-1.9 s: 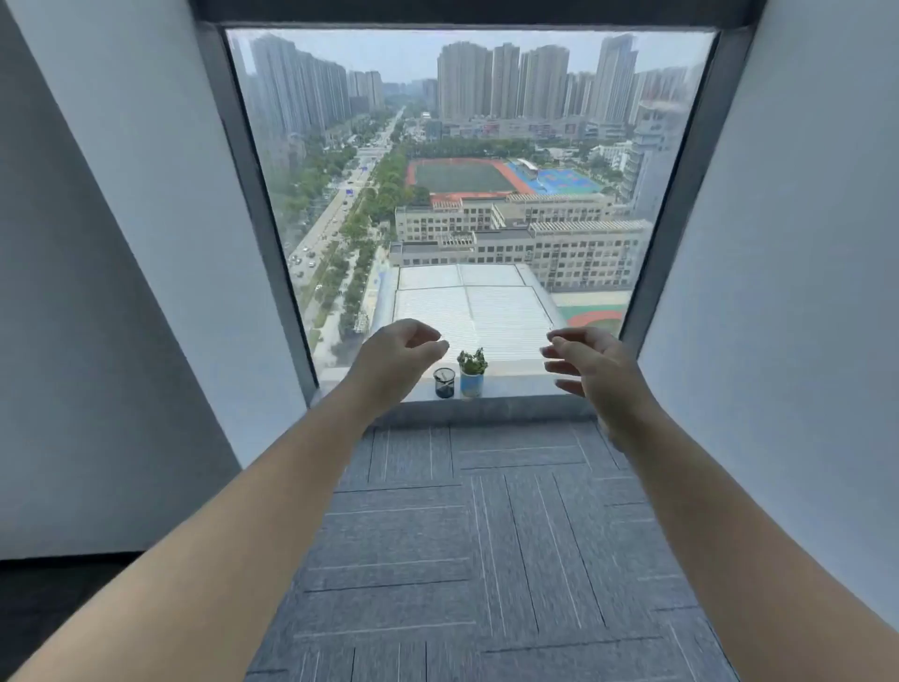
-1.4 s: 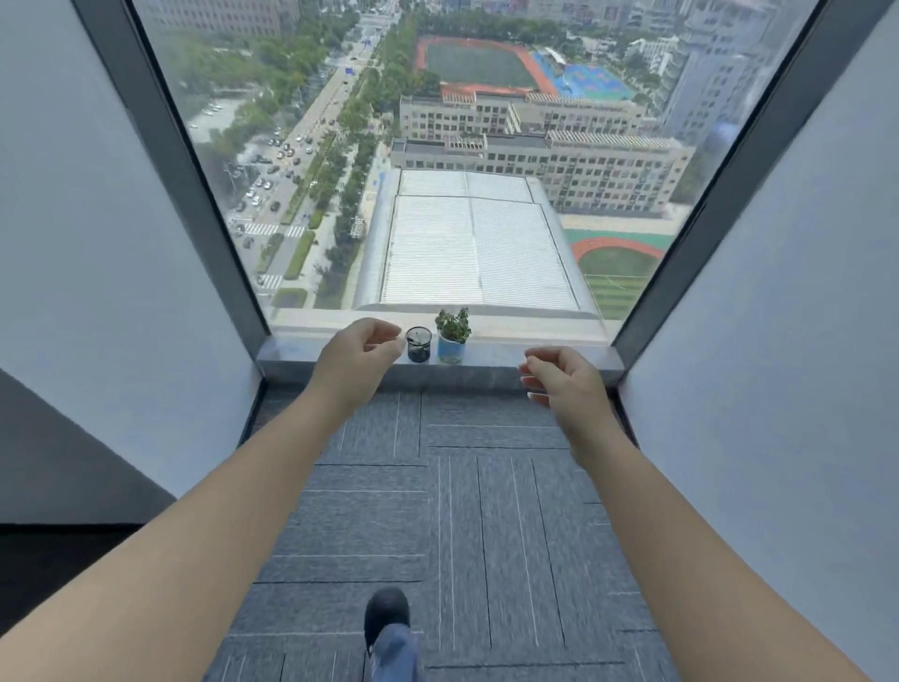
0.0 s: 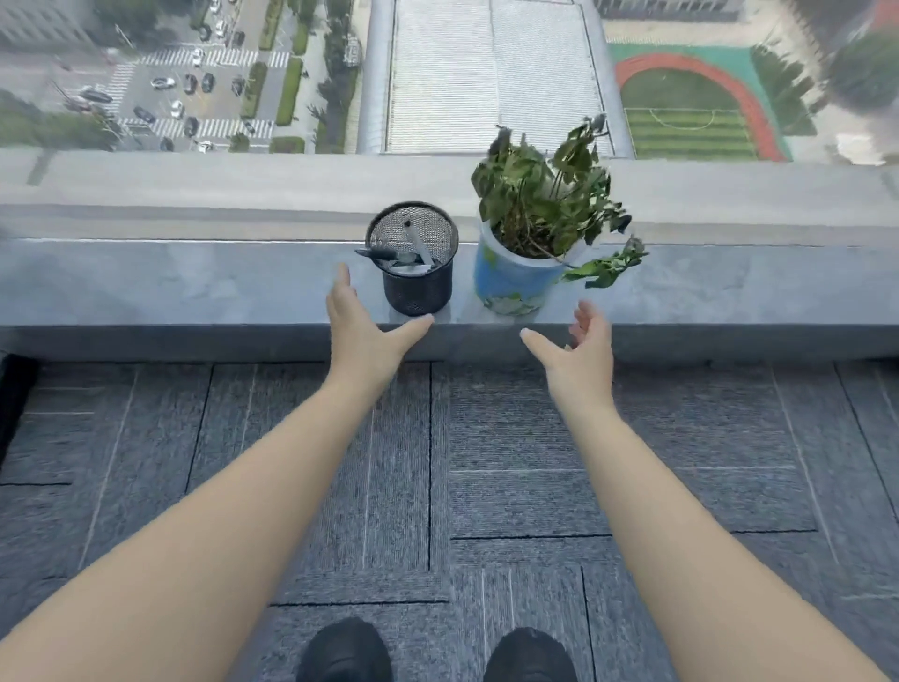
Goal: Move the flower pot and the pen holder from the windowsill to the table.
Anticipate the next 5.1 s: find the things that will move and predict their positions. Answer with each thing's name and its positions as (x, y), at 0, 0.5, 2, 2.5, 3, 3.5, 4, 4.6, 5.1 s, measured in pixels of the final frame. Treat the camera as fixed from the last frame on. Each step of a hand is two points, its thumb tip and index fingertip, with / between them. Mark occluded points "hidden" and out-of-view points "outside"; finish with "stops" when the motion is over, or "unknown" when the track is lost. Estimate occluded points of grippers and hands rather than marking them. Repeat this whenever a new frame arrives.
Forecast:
black mesh pen holder: (414, 260) (413, 256) outside hidden hidden hidden hidden hidden hidden
blue flower pot with plant: (520, 262) (520, 258) outside hidden hidden hidden hidden hidden hidden
left hand: (427, 313)/(344, 263) (443, 291)/(386, 251) outside/(177, 46) unknown
right hand: (523, 323)/(576, 293) (484, 282)/(529, 253) (457, 49)/outside unknown

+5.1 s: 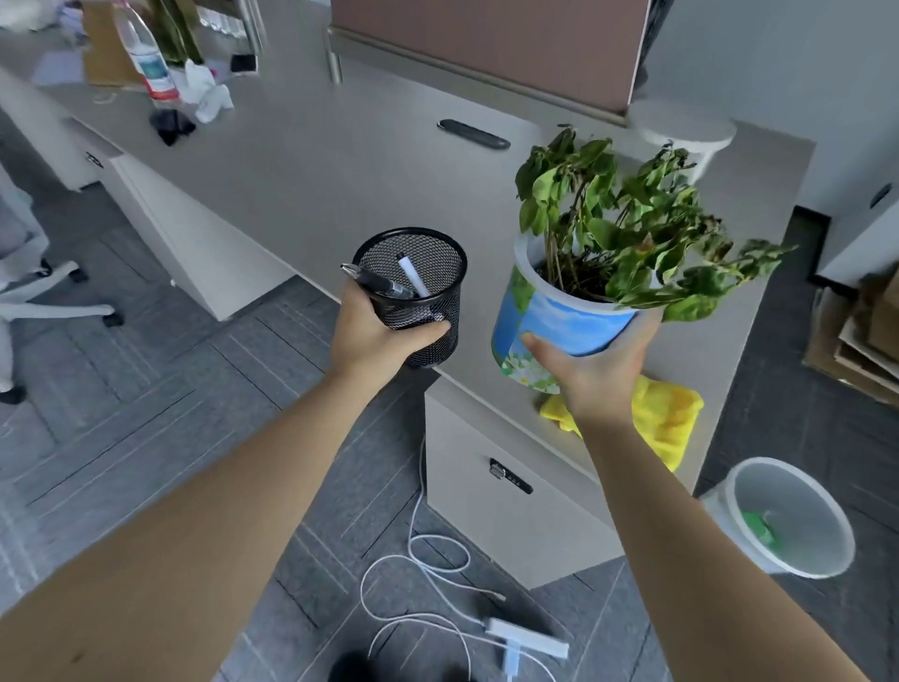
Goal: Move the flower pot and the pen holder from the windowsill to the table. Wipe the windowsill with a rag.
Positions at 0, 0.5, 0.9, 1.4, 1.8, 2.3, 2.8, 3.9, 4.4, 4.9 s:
black mesh pen holder: (412, 294) (426, 269) (430, 260) (430, 264) (430, 264) (430, 264) hidden hidden hidden hidden
blue flower pot with plant: (565, 309) (521, 293) (520, 288) (515, 286) (515, 286) (515, 286) (515, 286) hidden hidden hidden
yellow rag: (646, 415) (646, 415) (646, 415) (646, 415) (620, 408) (677, 440) outside hidden hidden hidden
left hand: (448, 321)/(403, 279) (444, 295)/(438, 282) (444, 287)/(429, 261) (503, 340)/(490, 330) (588, 380)/(568, 369) (642, 425)/(634, 402) outside unknown
right hand: (521, 337)/(606, 284) (490, 310)/(553, 289) (487, 303)/(550, 280) (625, 365)/(648, 353) (658, 424)/(673, 428) (722, 434)/(740, 443) outside unknown

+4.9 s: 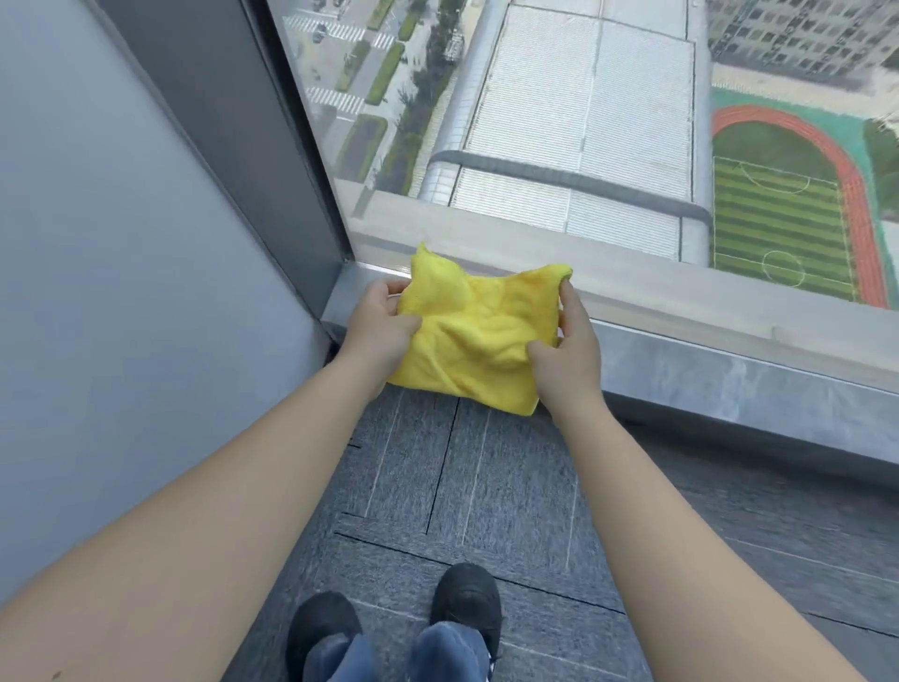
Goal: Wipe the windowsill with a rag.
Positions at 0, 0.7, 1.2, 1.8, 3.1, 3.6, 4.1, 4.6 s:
yellow rag: (478, 332) (447, 328) (448, 317) (428, 312) (372, 294) (412, 316) (453, 315) (458, 335)
left hand: (414, 320)/(417, 284) (404, 322)/(395, 298) (363, 320)/(361, 303) (343, 339)/(334, 314) (328, 333)/(329, 315) (361, 321)/(358, 309) (365, 325)/(363, 304) (397, 324)/(390, 305)
right hand: (538, 347)/(560, 272) (470, 337)/(478, 302) (411, 311)/(437, 284) (395, 310)/(413, 281) (334, 295)/(347, 268) (381, 319)/(388, 289) (417, 302)/(448, 285) (432, 337)/(434, 309)

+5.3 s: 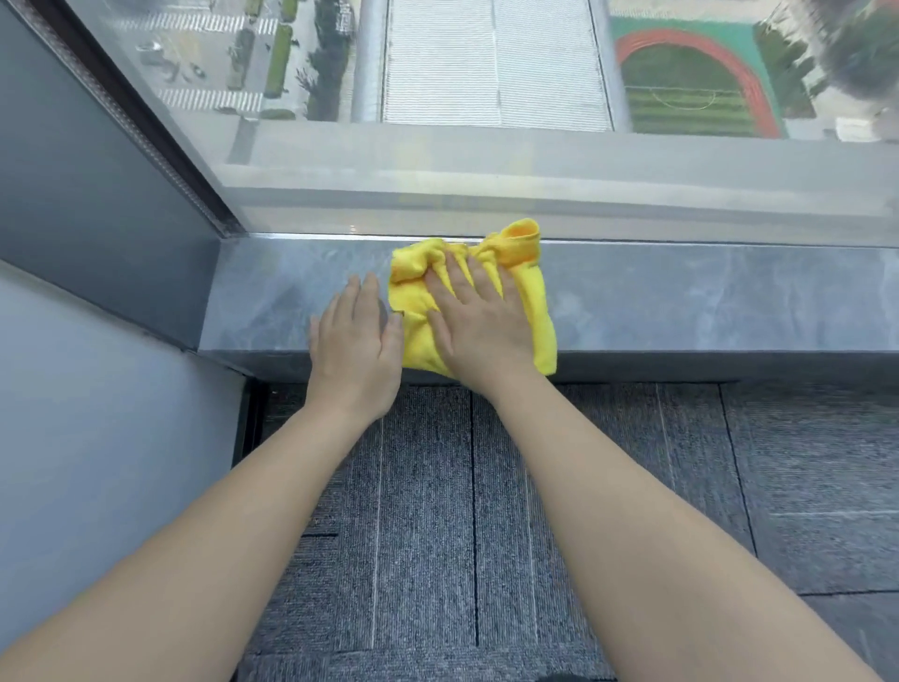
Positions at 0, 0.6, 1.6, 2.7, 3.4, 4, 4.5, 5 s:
yellow rag: (473, 301) (606, 304) (573, 326) (658, 305) (756, 328) (733, 302) (855, 331) (811, 306)
left hand: (398, 315)/(369, 274) (445, 308)/(425, 269) (417, 328)/(403, 291) (526, 335)/(495, 298) (623, 329)/(600, 293) (666, 339)/(631, 299) (699, 325)/(675, 283) (733, 339)/(686, 320)
right hand: (427, 303)/(425, 258) (543, 290)/(595, 251) (498, 310)/(528, 274) (591, 284)/(611, 241) (690, 330)/(690, 278) (671, 285)/(678, 240) (793, 325)/(799, 279) (754, 274)/(790, 237)

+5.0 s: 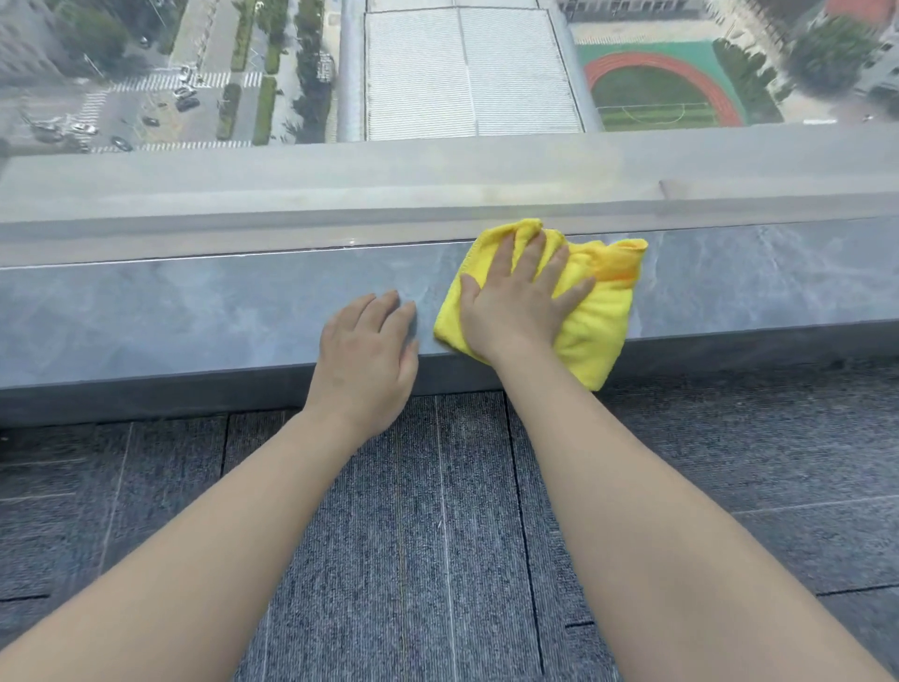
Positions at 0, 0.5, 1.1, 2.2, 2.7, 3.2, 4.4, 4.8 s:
yellow rag: (542, 300) (651, 314) (626, 304) (751, 295) (832, 288) (829, 306) outside (893, 286)
left hand: (413, 342)/(402, 326) (485, 327)/(472, 306) (542, 294)/(503, 273) (631, 286)/(596, 303) (754, 277)/(689, 242) (832, 287)/(743, 258) (879, 267)/(798, 234) (796, 278)/(730, 240)
right hand: (471, 271)/(515, 229) (588, 308)/(592, 262) (556, 280)/(593, 233) (692, 290)/(682, 249) (770, 253)/(821, 223) (790, 309)/(757, 292) (885, 290)/(852, 255) (826, 256)/(859, 218)

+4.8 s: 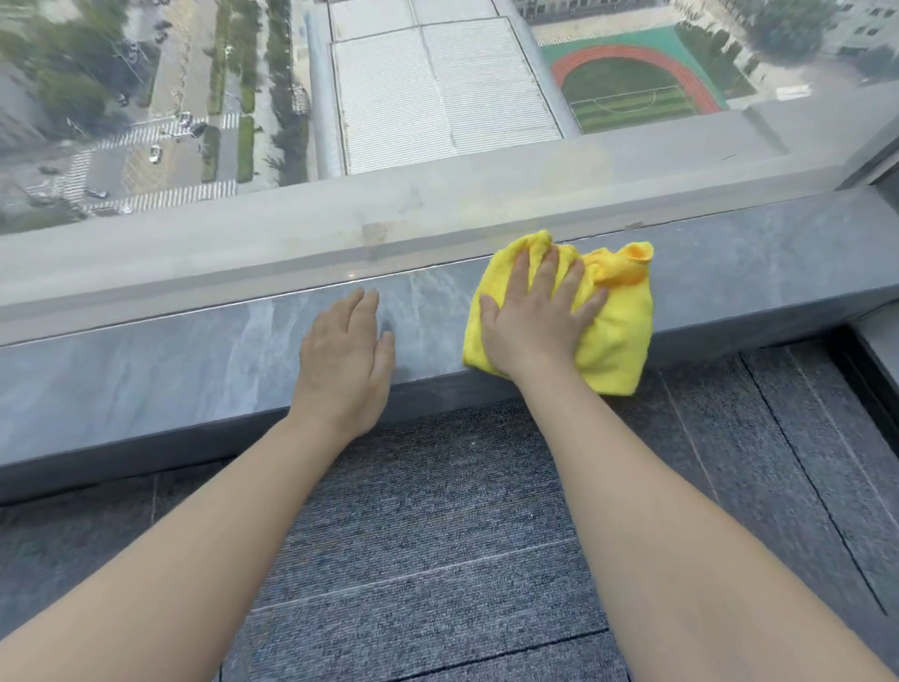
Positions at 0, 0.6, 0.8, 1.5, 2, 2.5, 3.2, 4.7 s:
yellow rag: (562, 314) (528, 356) (606, 329) (640, 308) (691, 288) (749, 289) (870, 255) (676, 371)
left hand: (387, 334)/(368, 291) (357, 351)/(347, 309) (396, 348)/(384, 316) (541, 297)/(512, 268) (585, 277)/(551, 249) (680, 277)/(640, 254) (719, 278)/(689, 270) (597, 285)/(596, 268)
right hand: (486, 292)/(527, 247) (469, 380)/(450, 341) (543, 330)/(555, 284) (576, 312)/(565, 277) (618, 248)/(673, 219) (689, 270)/(692, 230) (819, 212)/(853, 185) (700, 306)/(690, 330)

